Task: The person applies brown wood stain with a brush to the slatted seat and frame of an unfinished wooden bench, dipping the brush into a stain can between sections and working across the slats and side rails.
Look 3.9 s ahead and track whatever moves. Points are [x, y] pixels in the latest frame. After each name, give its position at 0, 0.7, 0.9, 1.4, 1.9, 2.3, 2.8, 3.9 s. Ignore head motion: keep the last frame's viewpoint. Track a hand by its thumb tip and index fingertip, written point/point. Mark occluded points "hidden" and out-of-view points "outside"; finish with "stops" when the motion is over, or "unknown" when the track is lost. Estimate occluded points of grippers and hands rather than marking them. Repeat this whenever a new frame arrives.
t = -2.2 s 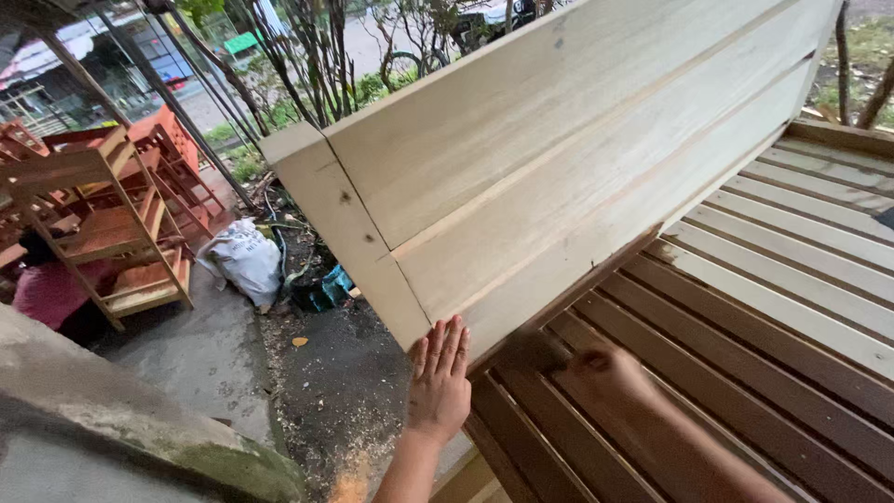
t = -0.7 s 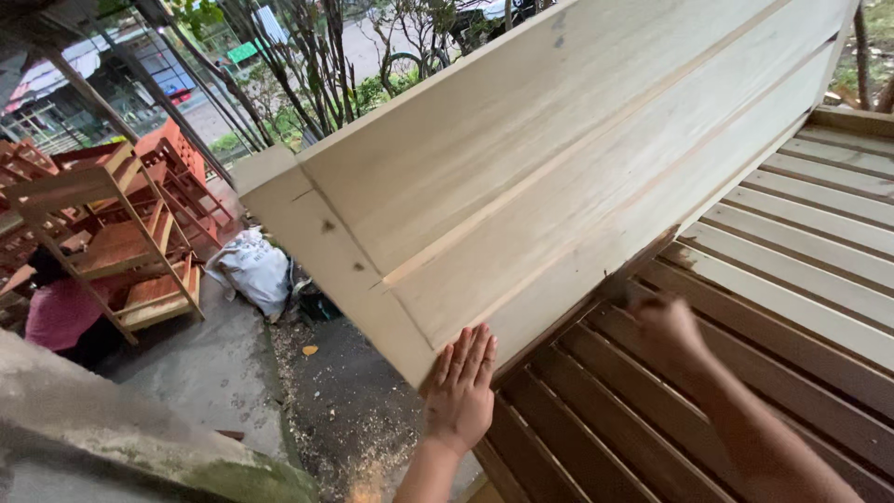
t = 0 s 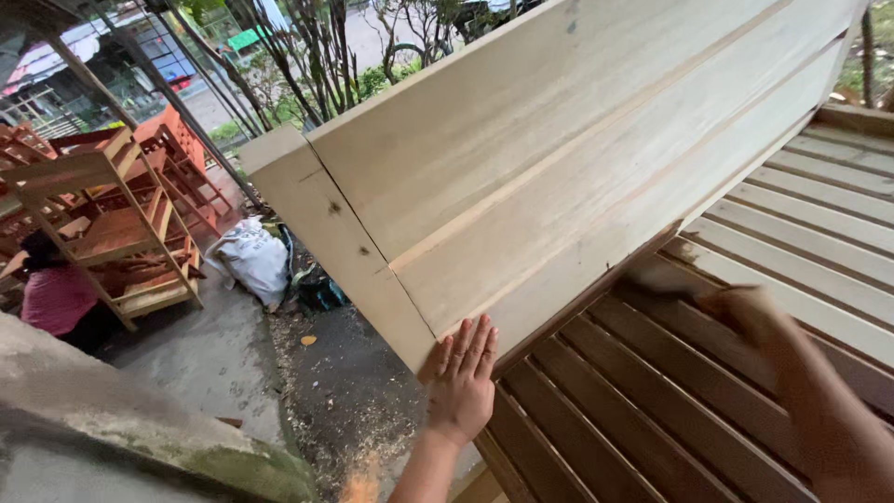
paintbrush with wooden handle: [684, 288] [535, 404] [499, 401] [514, 421] outside [587, 487] [520, 424] outside
left hand: [485, 366]/[492, 329] [440, 394]/[437, 352] [425, 408]/[420, 363] [405, 433]/[395, 383] [438, 437]/[432, 385] [434, 437]/[427, 386] [436, 441]/[427, 388] outside
right hand: [695, 294]/[696, 302] [587, 408]/[562, 380] [550, 417]/[518, 384] [554, 450]/[563, 439] outside outside/[615, 490] [546, 449]/[566, 451] outside

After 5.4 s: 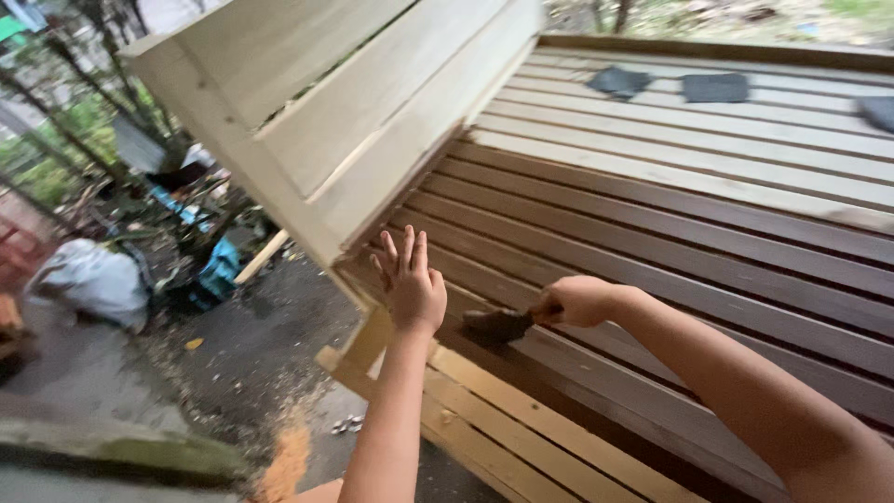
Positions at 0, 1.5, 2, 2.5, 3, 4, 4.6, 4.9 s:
paintbrush with wooden handle: [514, 324] [643, 390] outside outside outside [399, 293] [406, 291] [424, 303]
left hand: [429, 264]/[420, 224] [549, 301]/[543, 255] [656, 320]/[652, 270] [713, 326]/[714, 273] [648, 326]/[638, 273] [310, 346]/[300, 321] [311, 345]/[300, 321] [305, 348]/[294, 324]
right hand: [541, 322]/[540, 320] [705, 396]/[653, 386] outside outside outside [433, 334]/[414, 311] [430, 325]/[421, 306] [435, 325]/[435, 317]

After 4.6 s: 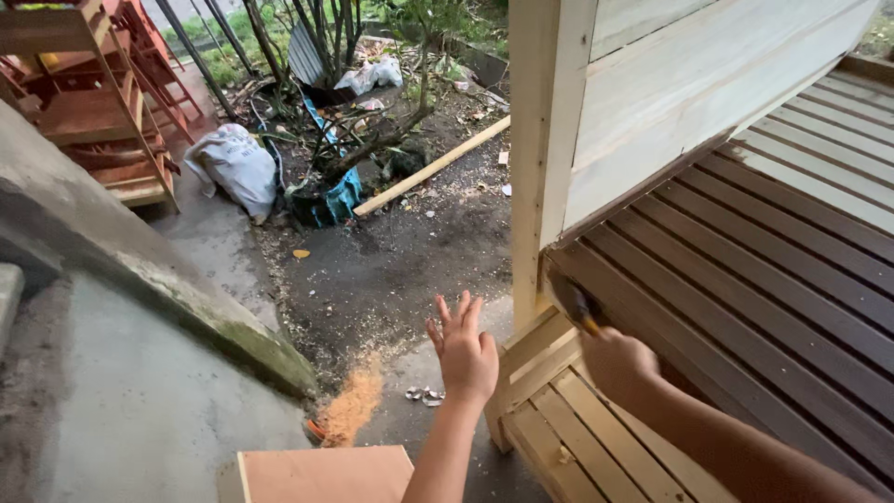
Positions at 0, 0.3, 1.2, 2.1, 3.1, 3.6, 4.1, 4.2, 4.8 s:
paintbrush with wooden handle: [580, 307] [609, 333] hidden hidden hidden hidden hidden hidden outside
left hand: [480, 333]/[475, 300] [473, 334]/[468, 302] outside outside outside outside outside outside [709, 399]/[700, 351]
right hand: [599, 357]/[592, 331] [619, 366]/[616, 354] unknown

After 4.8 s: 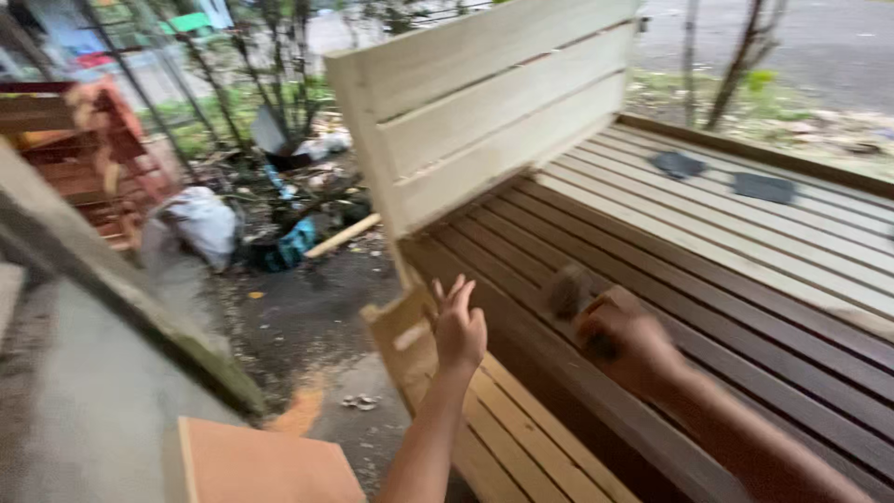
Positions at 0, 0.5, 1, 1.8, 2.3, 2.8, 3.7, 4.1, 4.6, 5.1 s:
paintbrush with wooden handle: [578, 306] [443, 292] [430, 285] [452, 299] [444, 295] [486, 334] [432, 290] [431, 289] [459, 318] [457, 318]
left hand: [469, 308]/[469, 284] [365, 321]/[366, 300] [360, 325]/[362, 305] [356, 330]/[357, 310] [368, 325]/[369, 305] [387, 327]/[386, 304] [354, 333]/[354, 312] [364, 333]/[365, 311] [366, 347]/[365, 326] [349, 333]/[350, 315]
right hand: [586, 339]/[584, 332] [434, 329]/[435, 327] [435, 323]/[424, 318] [445, 335]/[444, 330] [438, 340]/[437, 328] [477, 388]/[479, 374] [429, 332]/[430, 327] [429, 336]/[422, 321] [461, 373]/[452, 357] [451, 374]/[439, 352]

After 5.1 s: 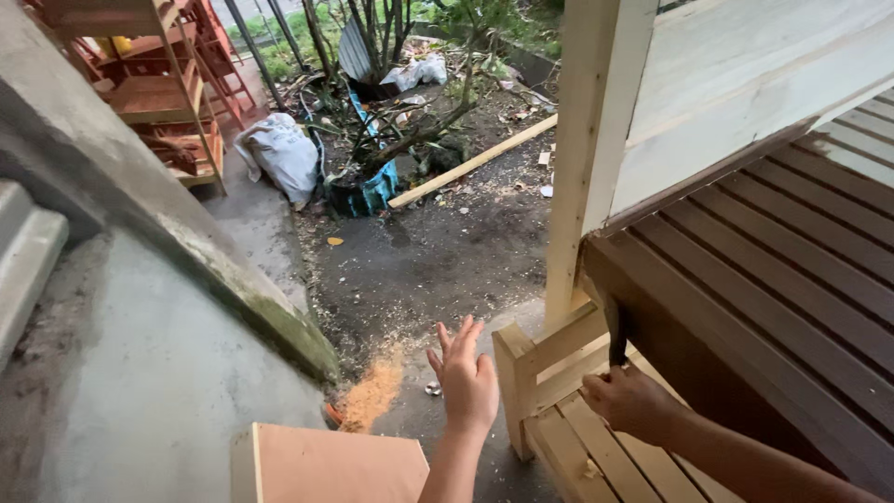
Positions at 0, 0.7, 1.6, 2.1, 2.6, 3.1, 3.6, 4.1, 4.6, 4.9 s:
paintbrush with wooden handle: [617, 340] [591, 307] [625, 348] [619, 344] [591, 319] [582, 331] [655, 403] [592, 309] [691, 422] outside
left hand: [478, 354]/[478, 325] [483, 357]/[481, 327] [488, 361]/[485, 329] [470, 360]/[470, 330] [467, 366]/[468, 336] [471, 366]/[474, 333] [458, 360]/[459, 330] [466, 362]/[467, 331] [518, 381]/[517, 339] [535, 413]/[535, 370]
right hand: [601, 418]/[584, 383] [594, 371]/[583, 360] [605, 409]/[607, 399] [561, 368]/[555, 353] [571, 382]/[574, 371] [562, 401]/[556, 379] [597, 456]/[605, 441] [570, 372]/[575, 358] outside/[664, 481] outside

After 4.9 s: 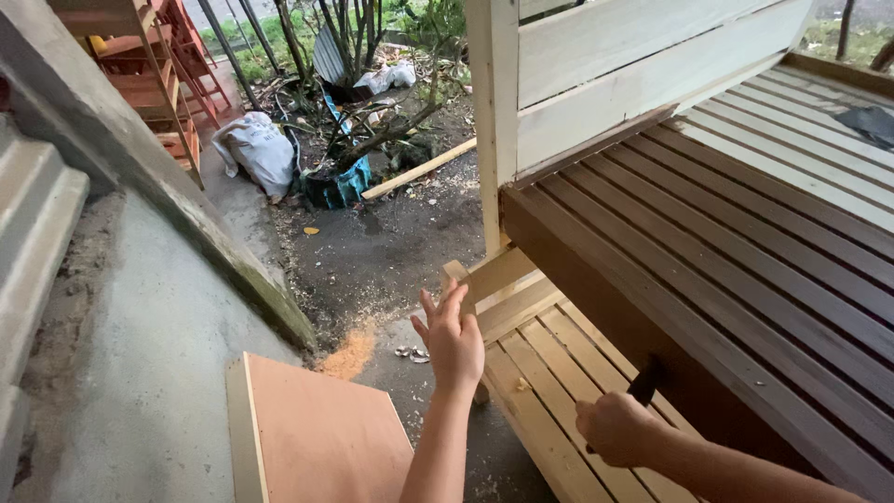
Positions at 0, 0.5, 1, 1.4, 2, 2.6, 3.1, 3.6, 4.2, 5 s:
paintbrush with wooden handle: [643, 387] [559, 289] [558, 303] [642, 375] [525, 273] [558, 290] [646, 372] [526, 241] [517, 234] [645, 352]
left hand: [462, 313]/[464, 285] [416, 302]/[415, 280] [435, 305]/[436, 281] [474, 319]/[476, 292] [404, 296]/[406, 278] [447, 291]/[450, 267] [478, 315]/[479, 291] [433, 286]/[434, 265] [432, 281]/[435, 260] [508, 356]/[506, 321]
right hand: [590, 448]/[603, 424] [508, 316]/[508, 314] [536, 362]/[537, 347] [596, 426]/[599, 415] [487, 313]/[482, 309] [537, 352]/[542, 339] [616, 442]/[621, 418] [514, 301]/[509, 289] [505, 279]/[507, 271] [645, 441]/[642, 409]

